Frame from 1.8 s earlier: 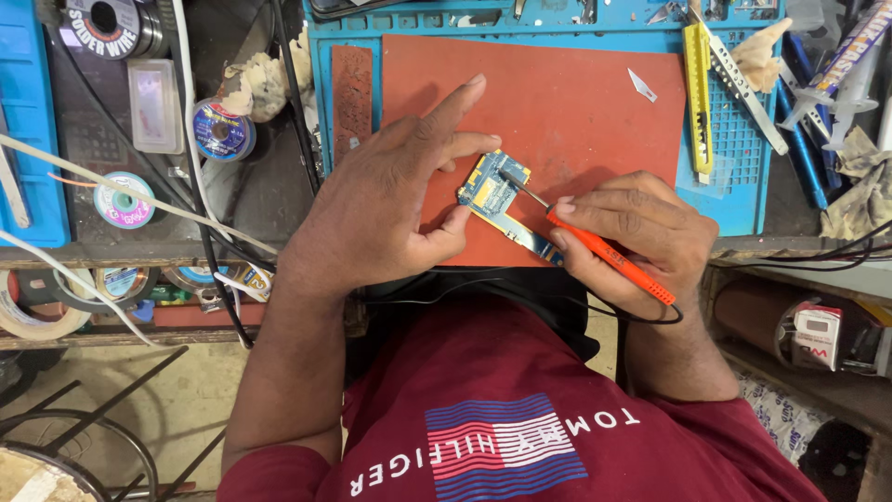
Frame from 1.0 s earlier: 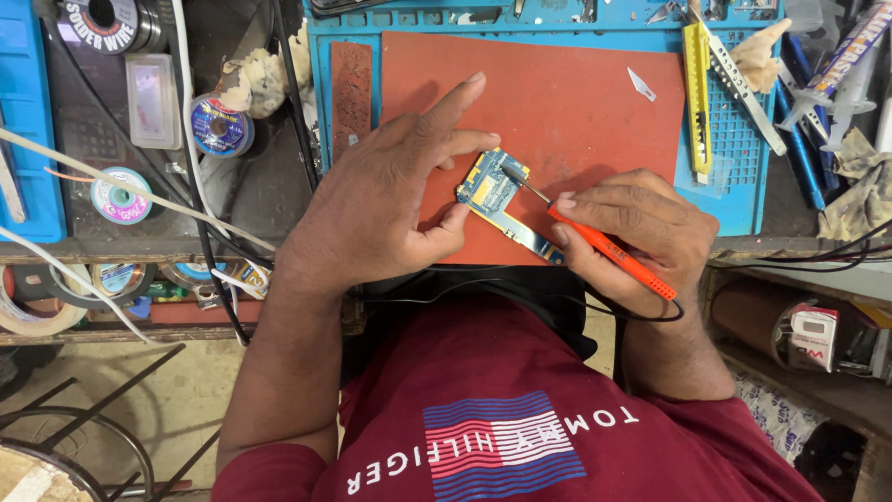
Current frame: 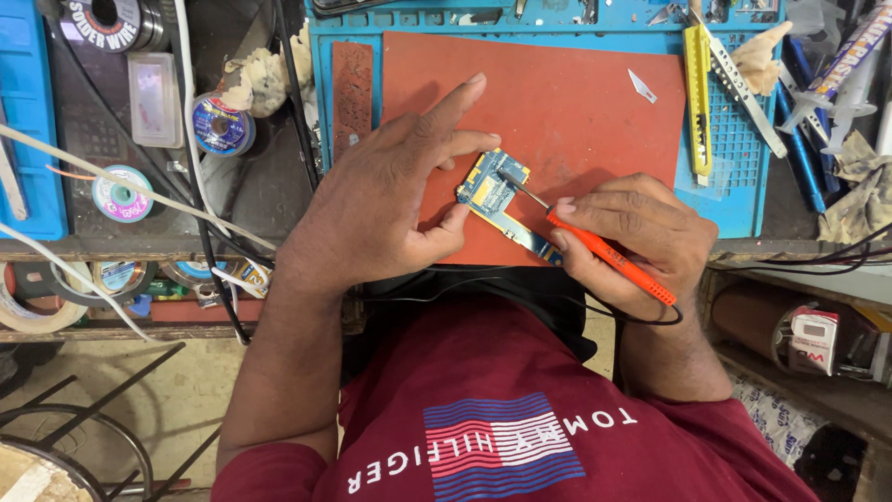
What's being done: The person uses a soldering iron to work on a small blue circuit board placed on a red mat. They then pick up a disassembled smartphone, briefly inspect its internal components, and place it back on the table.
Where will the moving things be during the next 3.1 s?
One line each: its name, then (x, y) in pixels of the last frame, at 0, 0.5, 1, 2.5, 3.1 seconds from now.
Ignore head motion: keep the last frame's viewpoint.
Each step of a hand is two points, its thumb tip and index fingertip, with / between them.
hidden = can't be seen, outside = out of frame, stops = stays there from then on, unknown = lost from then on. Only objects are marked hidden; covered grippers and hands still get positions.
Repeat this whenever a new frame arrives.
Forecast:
orange-handled soldering iron: (596, 245) (592, 242) (593, 244) (604, 235) (640, 228)
left hand: (460, 217)/(477, 79) (463, 216)/(483, 86) (462, 216)/(478, 78) (458, 216)/(484, 98) (471, 212)/(459, 68)
right hand: (559, 232)/(565, 203) (556, 227)/(561, 201) (554, 231)/(562, 202) (565, 221)/(573, 195) (604, 208)/(610, 186)

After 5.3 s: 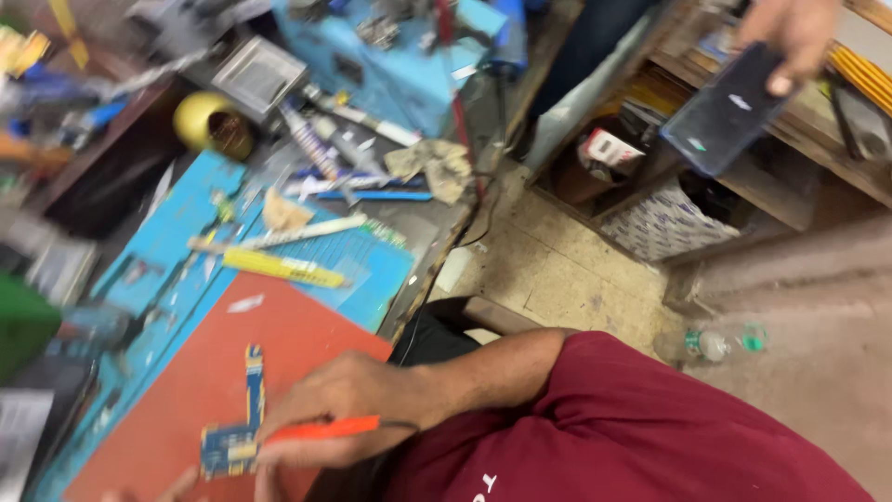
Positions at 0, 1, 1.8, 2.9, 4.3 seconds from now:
orange-handled soldering iron: (304, 432) (330, 424) (323, 423) outside hidden
left hand: (240, 446)/(129, 450) (291, 451)/(128, 477) (290, 452)/(127, 476) outside outside
right hand: (286, 459)/(271, 443) (299, 433)/(281, 422) (287, 437)/(264, 423) (396, 501)/(345, 501) (434, 362)/(418, 358)

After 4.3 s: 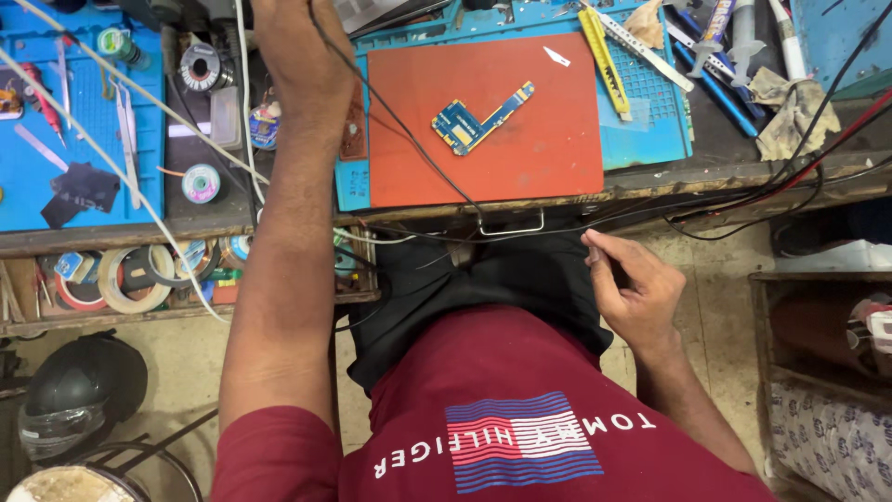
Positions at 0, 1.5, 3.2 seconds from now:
right hand: (594, 248)/(593, 229) (578, 237)/(574, 220) (835, 246)/(779, 258)

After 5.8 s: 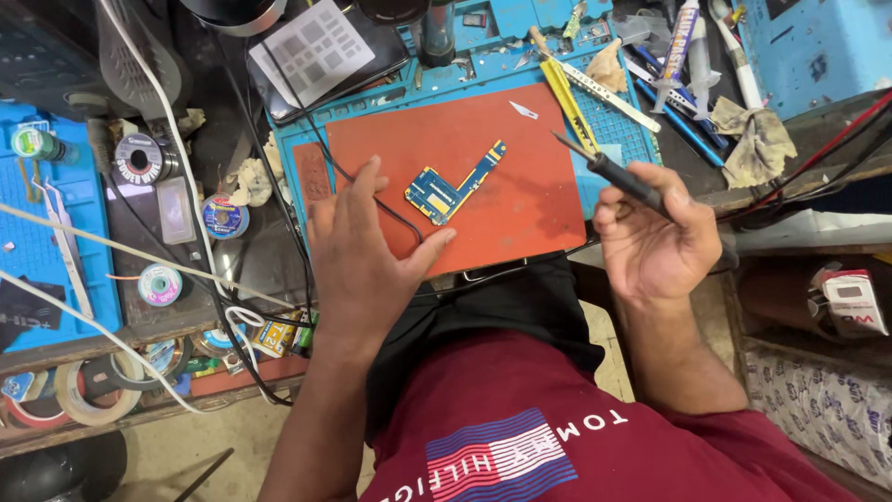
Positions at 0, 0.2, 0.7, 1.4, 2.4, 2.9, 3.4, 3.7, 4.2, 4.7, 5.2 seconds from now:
grey and black soldering iron: (641, 191) (635, 209) (603, 220) (683, 4) hidden hidden hidden (631, 191) (579, 219) (534, 240) (535, 239)
left hand: (446, 236)/(373, 160) (445, 232)/(378, 156) (429, 234)/(381, 132) (423, 238)/(374, 140) (423, 237)/(374, 143) (425, 236)/(376, 141) (424, 239)/(386, 144) (424, 238)/(390, 143) (427, 239)/(409, 163) (433, 243)/(395, 145) (434, 244)/(400, 147)
right hand: (684, 194)/(639, 174) (661, 202)/(633, 204) (579, 193)/(573, 184) outside outside outside unknown

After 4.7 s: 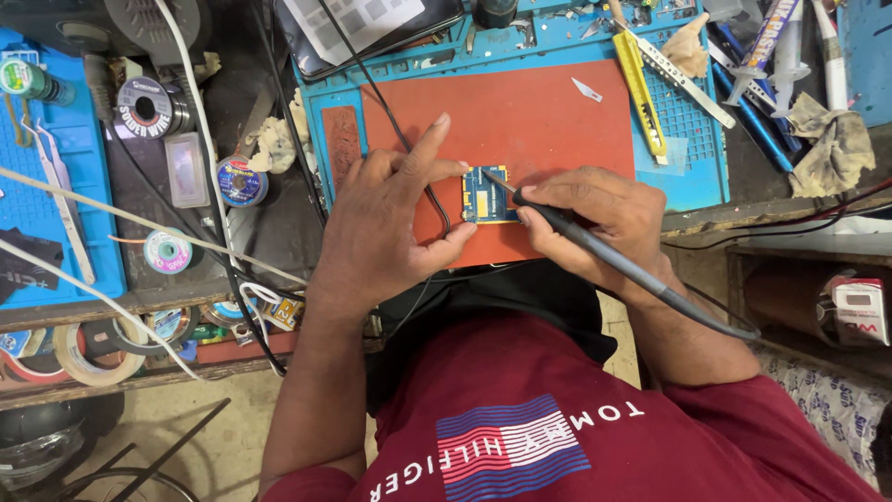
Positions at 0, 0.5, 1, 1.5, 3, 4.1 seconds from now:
left hand: (468, 229)/(443, 120) (470, 231)/(448, 122) (470, 233)/(449, 126) (476, 235)/(448, 119) (486, 233)/(438, 121) (488, 233)/(439, 118)
right hand: (525, 211)/(531, 188) (525, 211)/(531, 187) (526, 210)/(532, 189) (542, 218)/(547, 190) (524, 220)/(525, 197) (524, 216)/(525, 196)

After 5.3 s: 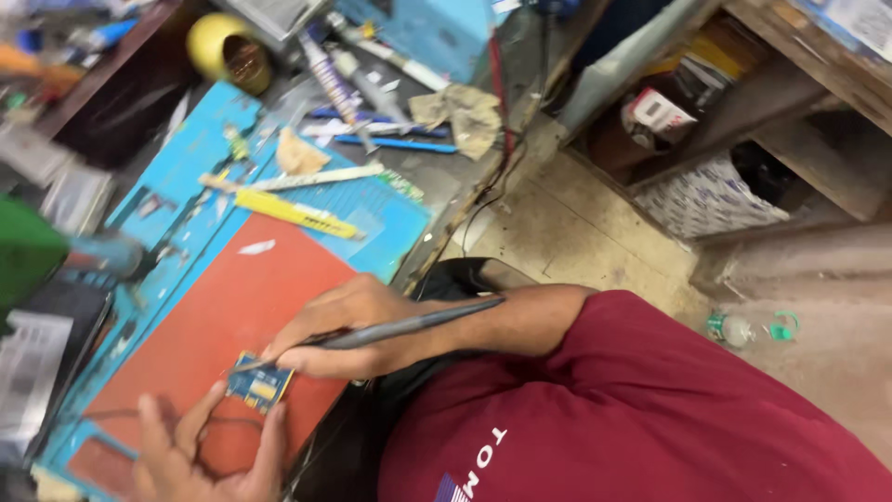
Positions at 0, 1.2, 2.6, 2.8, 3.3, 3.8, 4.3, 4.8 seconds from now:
small blue circuit board: (259, 382) (239, 376) (246, 379) (254, 372) stops
grey and black soldering iron: (365, 335) (341, 382) (382, 292) (370, 279) (352, 291) (354, 284) (354, 284) (344, 281)
left hand: (280, 408)/(151, 398) (237, 416)/(157, 410) (349, 371)/(161, 413) (300, 394)/(176, 397) (272, 394)/(221, 384) stops
right hand: (295, 367)/(276, 356) (301, 397)/(267, 378) (326, 313)/(307, 283) (321, 312)/(305, 295) (300, 325)/(288, 307) (298, 322)/(288, 306) (299, 321)/(289, 305) (297, 315)/(292, 304)

